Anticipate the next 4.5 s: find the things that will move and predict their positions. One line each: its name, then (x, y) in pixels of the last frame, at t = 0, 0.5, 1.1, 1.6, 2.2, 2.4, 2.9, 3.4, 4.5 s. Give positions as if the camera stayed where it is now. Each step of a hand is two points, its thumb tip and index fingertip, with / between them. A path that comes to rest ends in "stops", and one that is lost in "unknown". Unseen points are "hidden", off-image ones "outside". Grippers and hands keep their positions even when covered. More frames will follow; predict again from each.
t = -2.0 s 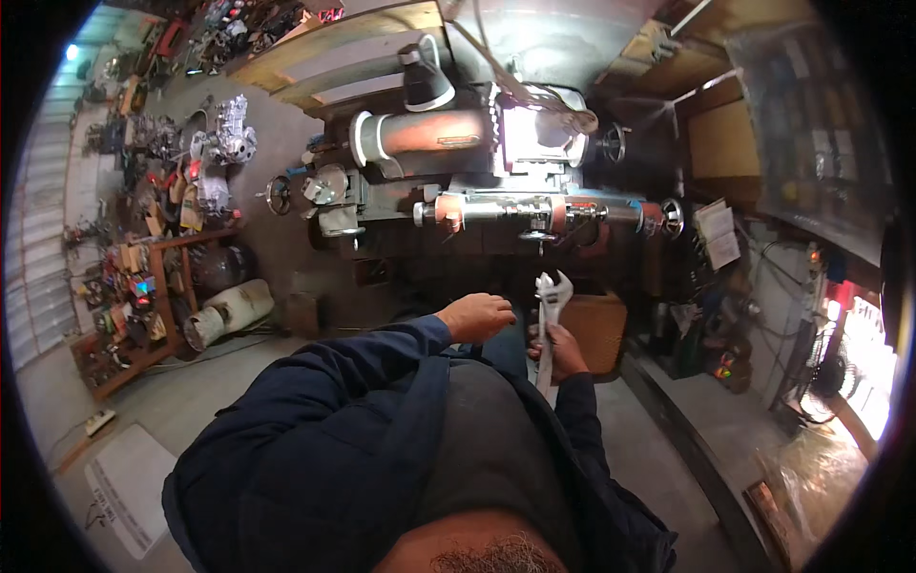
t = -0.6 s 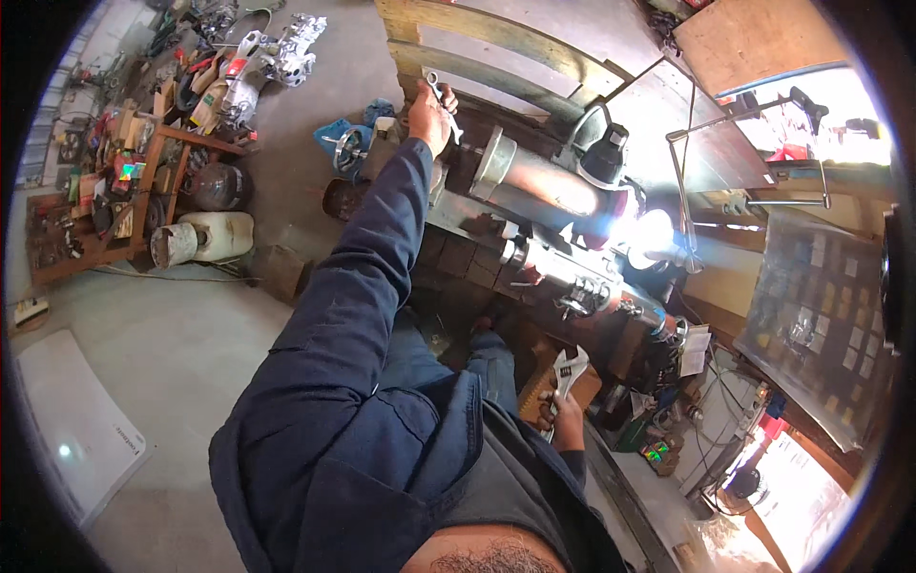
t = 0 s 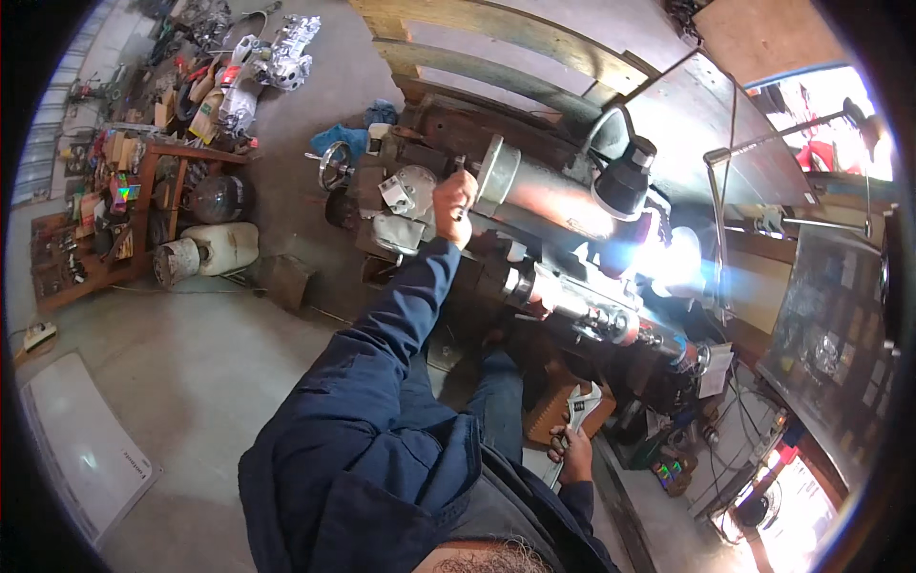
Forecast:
large silver adjustable wrench: (571, 430) (572, 431) (566, 426) (564, 428) (555, 419) (561, 422) (565, 427) (558, 429) (609, 304)
small combination spanner: (464, 198) (458, 202) (474, 84) (466, 113) (462, 125) hidden hidden hidden hidden
left hand: (464, 199)/(463, 204) (460, 212)/(461, 213) (482, 92)/(470, 89) (468, 140)/(463, 132) (457, 142)/(460, 141) (450, 150)/(451, 150) (454, 161)/(455, 160) (454, 154)/(459, 149) (414, 144)/(414, 127)
right hand: (570, 426)/(565, 415) (571, 427)/(565, 421) (563, 423)/(558, 419) (560, 427)/(556, 419) (549, 424)/(543, 423) (556, 428)/(550, 426) (563, 433)/(558, 427) (555, 435)/(552, 428) (601, 324)/(599, 317)

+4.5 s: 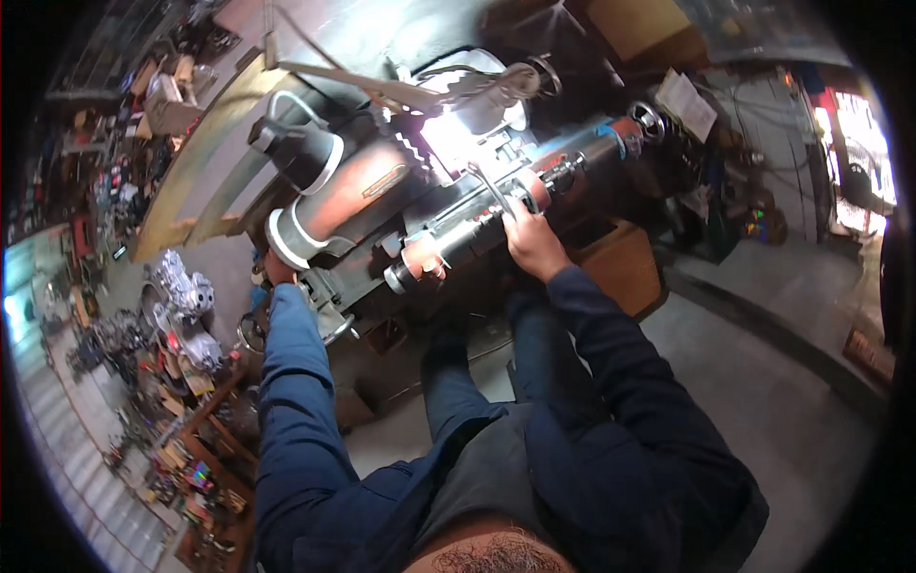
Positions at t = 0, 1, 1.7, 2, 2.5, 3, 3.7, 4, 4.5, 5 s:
large silver adjustable wrench: (497, 196) (508, 173) hidden hidden hidden (507, 154) (506, 203) (505, 204) (511, 216) (511, 193)
left hand: (294, 249)/(282, 240) (310, 252)/(298, 244) (307, 243)/(306, 236) (300, 236)/(306, 238) (305, 230)/(308, 235) (307, 240)/(298, 228) (304, 255)/(292, 245) (305, 254)/(295, 249) (306, 257)/(298, 254) (311, 236)/(309, 239)
right hand: (508, 219)/(505, 214) (498, 173)/(500, 159) (474, 117)/(476, 107) (469, 109)/(481, 101) (466, 108)/(465, 89) (521, 173)/(524, 157) (519, 229)/(520, 218) (508, 219)/(508, 207) (520, 215)/(494, 209) (534, 195)/(538, 208)

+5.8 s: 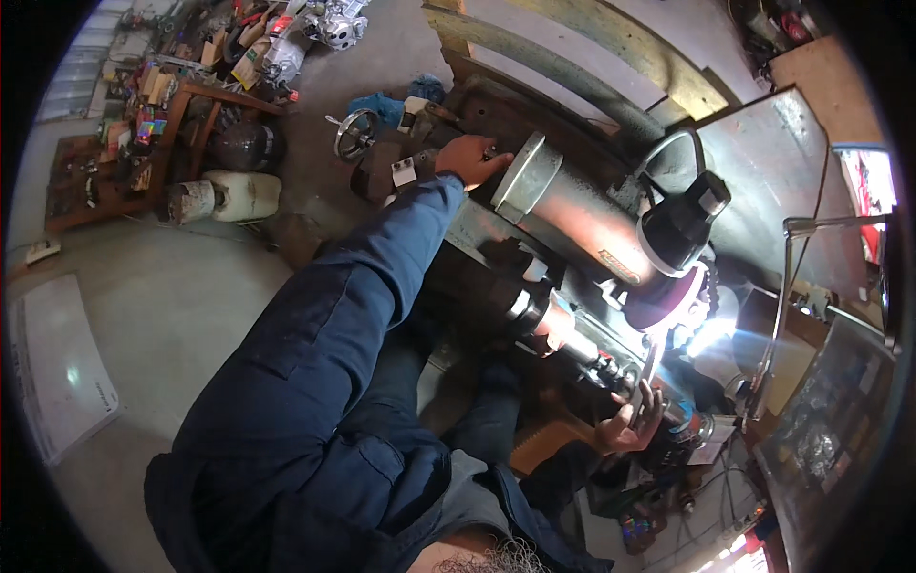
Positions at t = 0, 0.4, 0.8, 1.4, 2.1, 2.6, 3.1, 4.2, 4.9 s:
large silver adjustable wrench: (648, 370) (650, 378) (653, 376) (671, 374) (681, 378) (663, 363) (636, 378) (499, 357) hidden
left hand: (507, 157)/(488, 142) (477, 143)/(474, 128) (477, 143)/(475, 130) (478, 147)/(475, 135) (483, 149)/(478, 136) (497, 146)/(485, 137) (443, 98)/(447, 95) (391, 392)/(387, 370) (375, 366)/(355, 350)
right hand: (637, 405)/(660, 387) (630, 436)/(656, 411) (659, 412)/(657, 412) (694, 392)/(681, 399) (709, 393)/(695, 407) (679, 376)/(687, 365) (620, 422)/(630, 404) (497, 380)/(498, 377) (519, 337)/(522, 332)

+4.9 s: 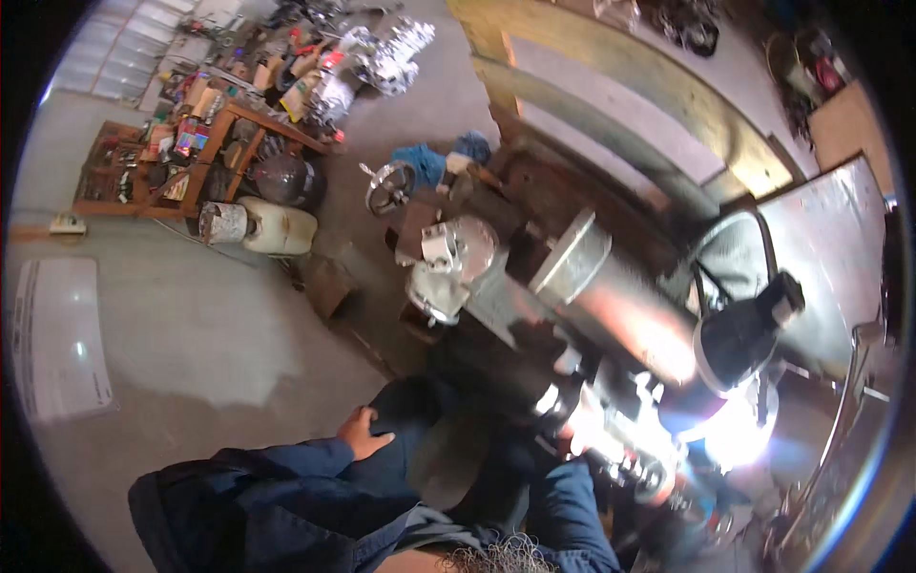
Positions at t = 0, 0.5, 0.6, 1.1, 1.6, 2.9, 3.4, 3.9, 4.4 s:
left hand: (389, 429)/(373, 408) (322, 468)/(316, 455) (323, 484)/(319, 470) (383, 490)/(385, 480) (364, 428)/(365, 420) (339, 385)/(344, 382) (353, 345)/(360, 348) (68, 219)/(97, 207) unknown
right hand: (548, 421)/(552, 416) (566, 431)/(572, 422) (561, 446)/(567, 435) (617, 509)/(622, 498) (577, 497)/(584, 487) (467, 521)/(471, 522) (444, 496)/(449, 497) (448, 492)/(451, 491) (454, 498)/(455, 496)

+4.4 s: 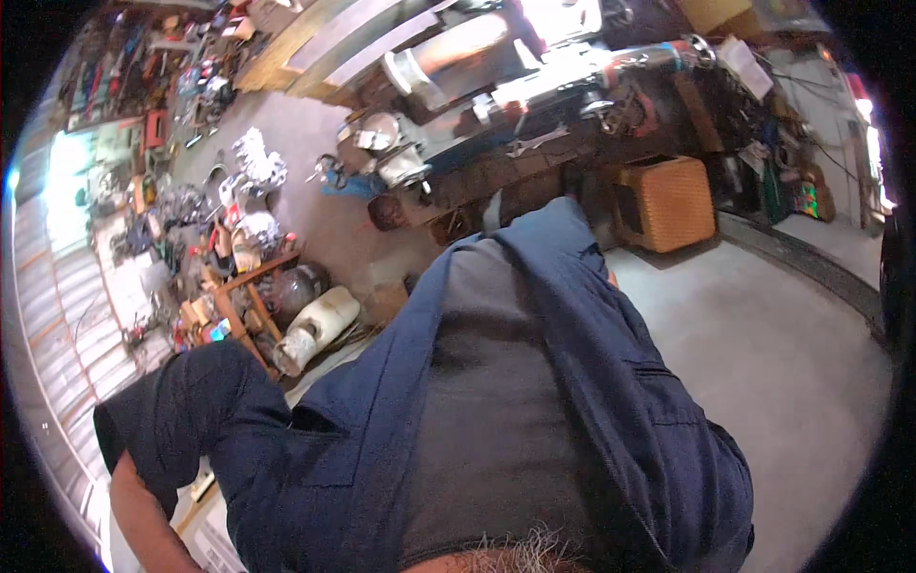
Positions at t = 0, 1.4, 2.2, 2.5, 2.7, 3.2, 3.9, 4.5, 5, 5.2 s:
long hex key: hidden hidden hidden hidden hidden hidden hidden hidden (759, 143) (702, 178)
left hand: outside (287, 221)/(332, 187) (629, 115)/(628, 97) (664, 82)/(667, 67) (705, 108)/(708, 106) (739, 107)/(741, 108) (768, 125)/(766, 120) (767, 119)/(762, 116) (763, 141)/(754, 138) (707, 175)/(698, 173)
right hand: (591, 271)/(595, 274) (597, 292)/(593, 293) (629, 282)/(628, 288) (690, 214)/(687, 221) (703, 189)/(704, 197) stops

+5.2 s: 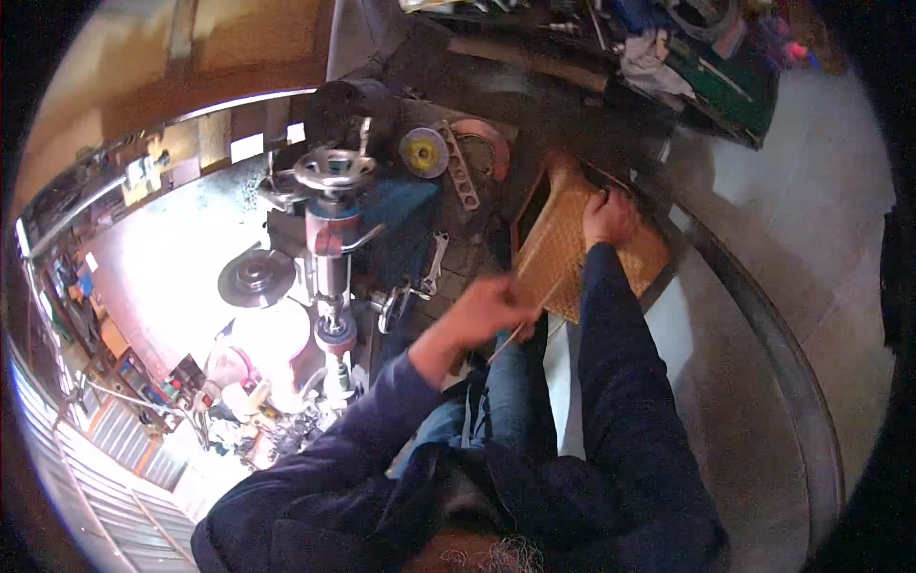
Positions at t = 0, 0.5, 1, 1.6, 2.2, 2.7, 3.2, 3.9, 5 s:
long hex key: (524, 324) (441, 422) (435, 442) (380, 467) (337, 501) hidden hidden (343, 461) (360, 460)
curved reddish metal wheel guard: (490, 142) (490, 142) (494, 141) (423, 432) (332, 530) (343, 511) (333, 493) (345, 498) (359, 495)
left hand: (531, 309)/(520, 311) (432, 430)/(431, 433) (428, 440)/(434, 437) (388, 474)/(386, 474) (303, 493)/(321, 496) (314, 482)/(325, 475) (316, 464)/(324, 452) (300, 454)/(309, 446) (320, 450)/(331, 442)
right hand: (599, 189)/(608, 191) (495, 144)/(497, 130) (504, 164)/(516, 166) (460, 430)/(471, 424) (331, 539)/(316, 540) (347, 527)/(329, 525) (364, 528)/(337, 511) (381, 514)/(352, 510) (407, 507)/(373, 511)

